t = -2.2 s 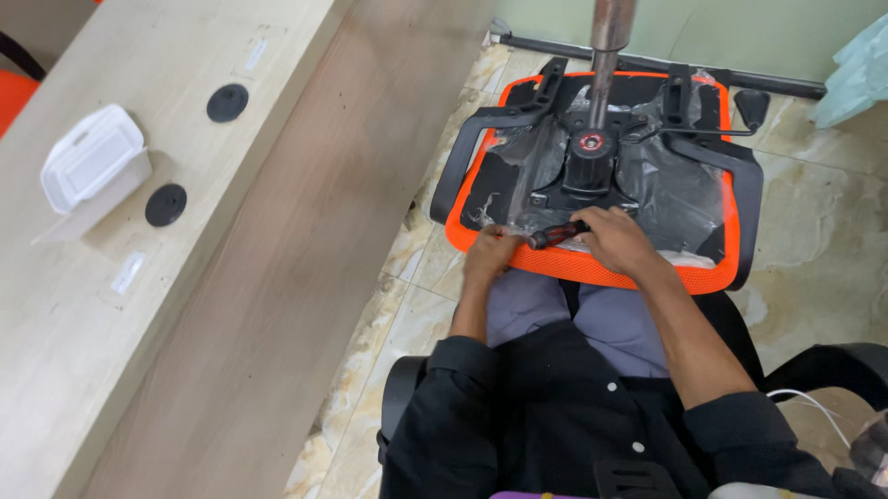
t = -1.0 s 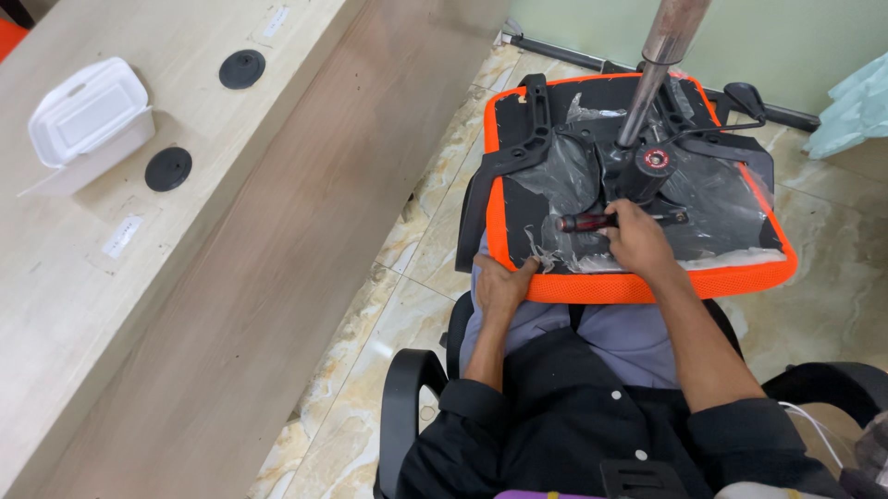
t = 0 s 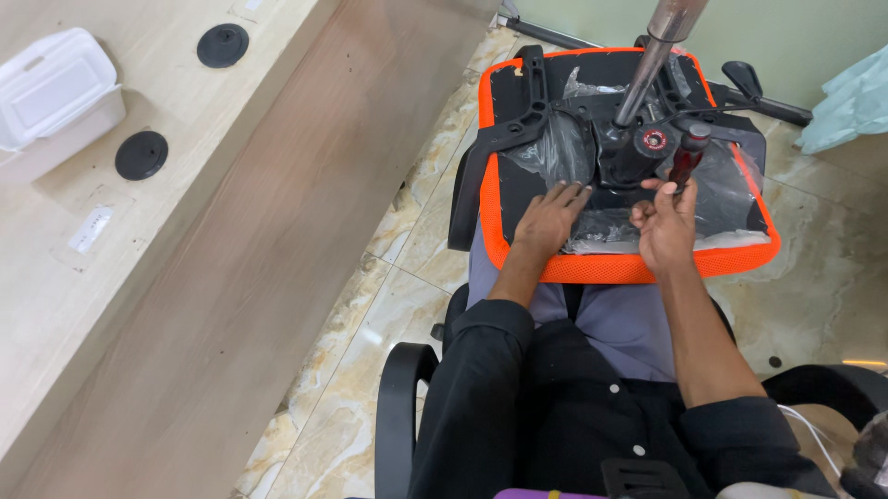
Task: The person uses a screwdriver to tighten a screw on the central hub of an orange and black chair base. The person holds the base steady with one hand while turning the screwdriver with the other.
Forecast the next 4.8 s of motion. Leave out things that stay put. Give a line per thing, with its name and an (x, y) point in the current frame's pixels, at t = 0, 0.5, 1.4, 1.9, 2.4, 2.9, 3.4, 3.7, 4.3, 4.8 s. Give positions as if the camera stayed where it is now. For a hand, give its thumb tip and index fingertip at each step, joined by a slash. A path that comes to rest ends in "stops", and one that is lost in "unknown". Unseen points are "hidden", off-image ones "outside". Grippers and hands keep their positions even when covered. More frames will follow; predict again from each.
red and black screwdriver: (680, 172) (605, 216) (604, 224) (614, 215) (625, 217) (657, 203) (662, 209) (641, 182) (599, 190) (589, 196)
orange and black office chair: (622, 164) (625, 166) (582, 171) (562, 176) (570, 173) (576, 171) (573, 185) (562, 181) (550, 182) (545, 183)
left hand: (566, 213)/(581, 188) (558, 228)/(576, 199) (548, 252)/(566, 221) (539, 273)/(550, 229) (544, 213)/(539, 203) (559, 206)/(542, 202) (560, 223)/(550, 226) (551, 222)/(539, 219) (537, 232)/(548, 213) (545, 230)/(542, 220)
right hand: (670, 182)/(667, 173) (594, 228)/(600, 221) (588, 223)/(599, 208) (594, 210)/(589, 197) (603, 208)/(599, 205) (632, 199)/(609, 213) (639, 207)/(621, 225) (618, 183)/(607, 193) (574, 192)/(567, 196) (569, 208)/(576, 186)

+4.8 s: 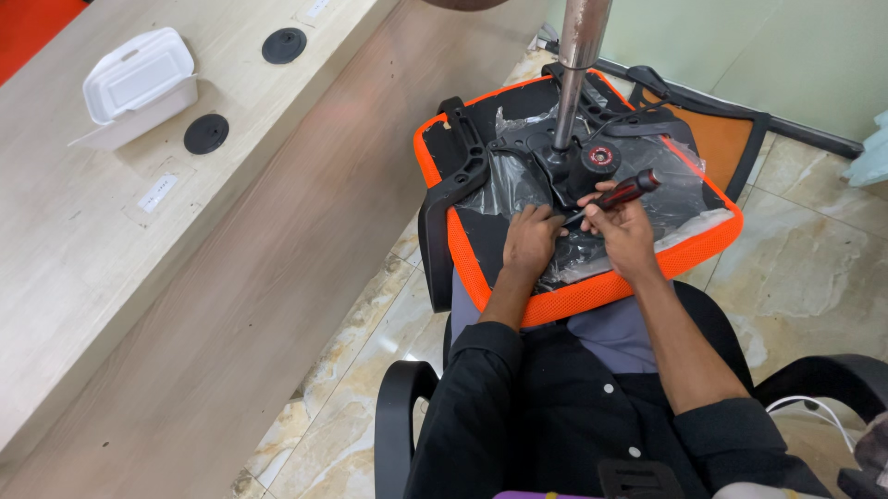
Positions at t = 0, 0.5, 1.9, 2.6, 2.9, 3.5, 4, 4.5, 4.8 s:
red and black screwdriver: (610, 198) (603, 198) (618, 196) (609, 198) (585, 199) (577, 197) (574, 195) (581, 197) (574, 202)
orange and black office chair: (569, 186) (572, 188) (568, 184) (562, 186) (549, 185) stops
left hand: (566, 231)/(564, 221) (571, 235)/(566, 219) (562, 231)/(563, 221) (555, 231)/(558, 221) (538, 232)/(542, 222) (531, 234)/(529, 223) (538, 231)/(528, 222) stops
right hand: (590, 208)/(599, 188) (584, 216)/(593, 196) (606, 206)/(609, 184) (590, 205)/(599, 188) (561, 209)/(572, 196) (552, 201)/(561, 189) (559, 211)/(563, 193) (559, 213)/(567, 198) (558, 222)/(555, 199)

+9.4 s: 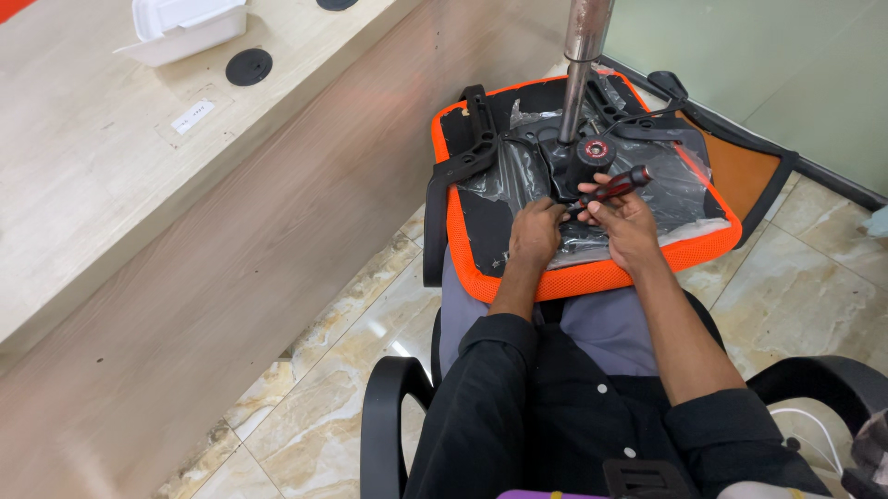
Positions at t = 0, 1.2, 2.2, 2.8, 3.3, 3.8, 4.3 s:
right hand: (593, 208)/(598, 184) (581, 205)/(593, 203) (587, 203)/(596, 200) (591, 202)/(595, 191) (588, 204)/(598, 195) (582, 207)/(592, 197) (581, 206)/(589, 201)

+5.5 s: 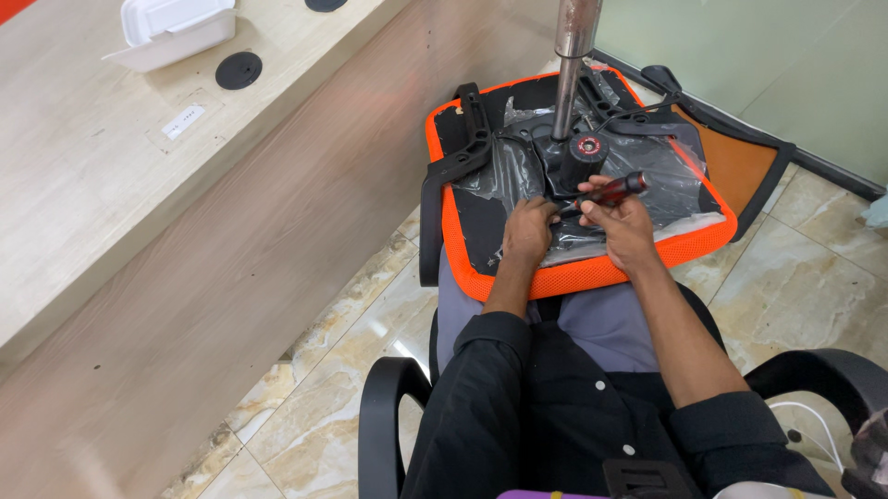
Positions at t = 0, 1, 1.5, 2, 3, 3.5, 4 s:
right hand: (588, 207)/(595, 183) (580, 205)/(594, 192) (583, 210)/(592, 187) (577, 214)/(587, 178) (574, 213)/(580, 189) (564, 214)/(571, 200) (568, 215)/(573, 199)

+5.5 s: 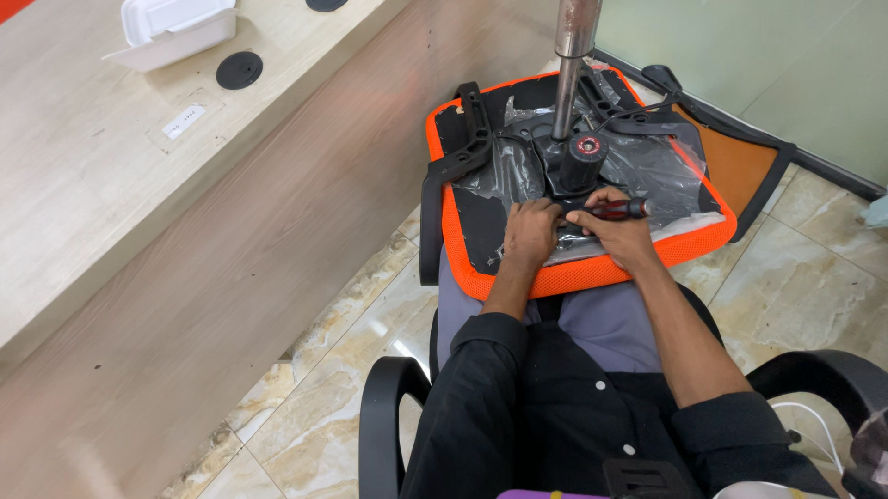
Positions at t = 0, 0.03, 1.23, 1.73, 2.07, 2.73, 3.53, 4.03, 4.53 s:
red and black screwdriver: (609, 211) (608, 209) (606, 198) (600, 189) (607, 196) (604, 196) (609, 198) stops
right hand: (575, 216)/(586, 203) (574, 215)/(586, 204) (592, 208)/(594, 182) (595, 204)/(604, 178) (585, 202)/(594, 192) (596, 207)/(599, 185) (585, 199)/(593, 191) (588, 203)/(604, 189) (590, 201)/(608, 188)

